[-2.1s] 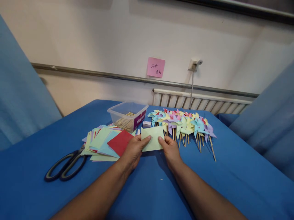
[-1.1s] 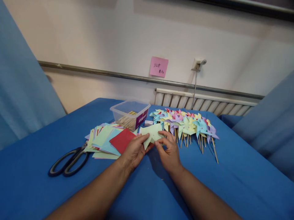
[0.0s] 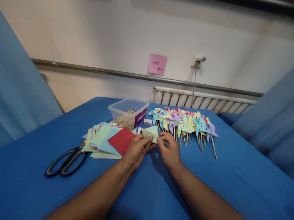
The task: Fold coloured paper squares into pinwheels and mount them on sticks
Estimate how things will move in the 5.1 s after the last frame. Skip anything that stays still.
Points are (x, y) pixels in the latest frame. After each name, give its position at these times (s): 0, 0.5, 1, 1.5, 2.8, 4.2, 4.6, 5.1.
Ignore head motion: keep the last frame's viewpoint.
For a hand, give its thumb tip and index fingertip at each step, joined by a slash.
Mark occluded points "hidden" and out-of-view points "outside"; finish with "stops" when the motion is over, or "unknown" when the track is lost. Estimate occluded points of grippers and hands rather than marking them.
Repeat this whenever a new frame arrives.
light green pinwheel paper: (151, 134) (150, 134) (156, 141) (157, 138) (152, 135) stops
left hand: (155, 137)/(154, 133) (156, 138)/(154, 135) (159, 143)/(157, 138) (158, 141)/(154, 137) (150, 136)/(151, 132) (156, 139)/(155, 136) (156, 139)/(155, 138) (156, 140)/(155, 141)
right hand: (159, 139)/(159, 143) (158, 139)/(157, 144) (163, 134)/(162, 132) (158, 139)/(162, 133) (160, 141)/(164, 126) (159, 140)/(160, 145) stops

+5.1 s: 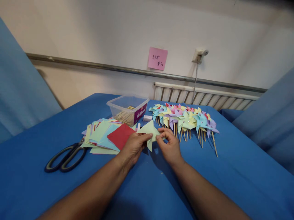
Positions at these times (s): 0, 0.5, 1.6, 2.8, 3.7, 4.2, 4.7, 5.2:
light green pinwheel paper: (150, 132) (155, 140) (158, 137) (149, 131) (149, 131) (149, 131) (151, 131) (152, 134)
left hand: (155, 135)/(154, 137) (156, 143)/(157, 143) (158, 137)/(158, 133) (149, 132)/(150, 128) (149, 132)/(150, 128) (149, 132)/(150, 128) (150, 133)/(151, 131) (153, 135)/(153, 133)
right hand: (158, 136)/(159, 141) (158, 137)/(156, 133) (158, 132)/(162, 129) (154, 142)/(152, 138) (156, 139)/(152, 136) (154, 142)/(152, 134) (155, 140)/(154, 140) (158, 138)/(159, 142)

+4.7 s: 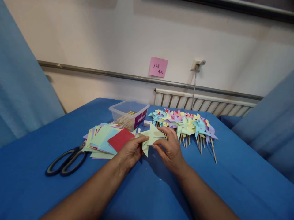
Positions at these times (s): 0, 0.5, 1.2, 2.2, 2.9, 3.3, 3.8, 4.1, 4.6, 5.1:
light green pinwheel paper: (151, 136) (152, 139) (153, 139) (153, 140) (156, 152) (161, 138) (157, 141) (155, 141) (150, 137) (152, 139)
left hand: (150, 138)/(152, 136) (154, 140)/(154, 138) (155, 141)/(152, 141) (154, 140)/(151, 140) (158, 151)/(155, 143) (156, 140)/(156, 138) (159, 141)/(159, 137) (156, 141)/(157, 137) (150, 137)/(151, 134) (155, 141)/(156, 139)
right hand: (155, 145)/(154, 145) (158, 143)/(159, 147) (159, 144)/(160, 148) (157, 144)/(158, 145) (156, 148)/(156, 141) (163, 136)/(167, 134) (159, 139)/(164, 136) (160, 140)/(164, 133) (155, 148)/(152, 145) (158, 142)/(158, 146)

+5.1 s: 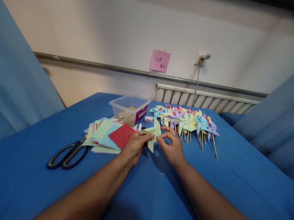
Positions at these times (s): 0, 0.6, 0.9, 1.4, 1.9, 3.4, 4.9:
light green pinwheel paper: (153, 134) (154, 135) (154, 134) (155, 134) (155, 134) (137, 121) (142, 124)
left hand: (157, 136)/(157, 134) (158, 137)/(158, 134) (157, 136)/(157, 133) (158, 137)/(157, 134) (158, 137)/(158, 133) (138, 122)/(137, 120) (143, 125)/(143, 123)
right hand: (159, 138)/(160, 141) (159, 137)/(159, 141) (159, 138)/(160, 140) (160, 138)/(160, 141) (160, 138)/(160, 141) (144, 129)/(144, 127) (148, 136)/(149, 135)

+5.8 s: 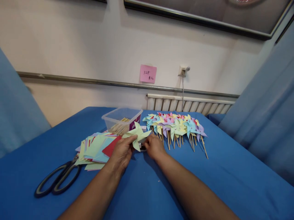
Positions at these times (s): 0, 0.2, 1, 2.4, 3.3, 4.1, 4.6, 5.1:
light green pinwheel paper: (138, 135) (138, 134) (139, 136) (144, 138) (144, 138) (149, 142) stops
small metal pin: hidden (148, 138) (154, 152) hidden (158, 145) (152, 145) stops
left hand: (139, 136)/(139, 135) (139, 136)/(139, 134) (140, 137)/(140, 136) (145, 139)/(145, 141) (145, 139)/(144, 140) (152, 144)/(151, 145) (153, 145)/(151, 146) (152, 145)/(149, 148)
right hand: (144, 143)/(145, 144) (149, 136)/(148, 139) (155, 152)/(155, 153) (155, 152)/(155, 153) (160, 145)/(160, 145) (156, 145)/(154, 147) stops

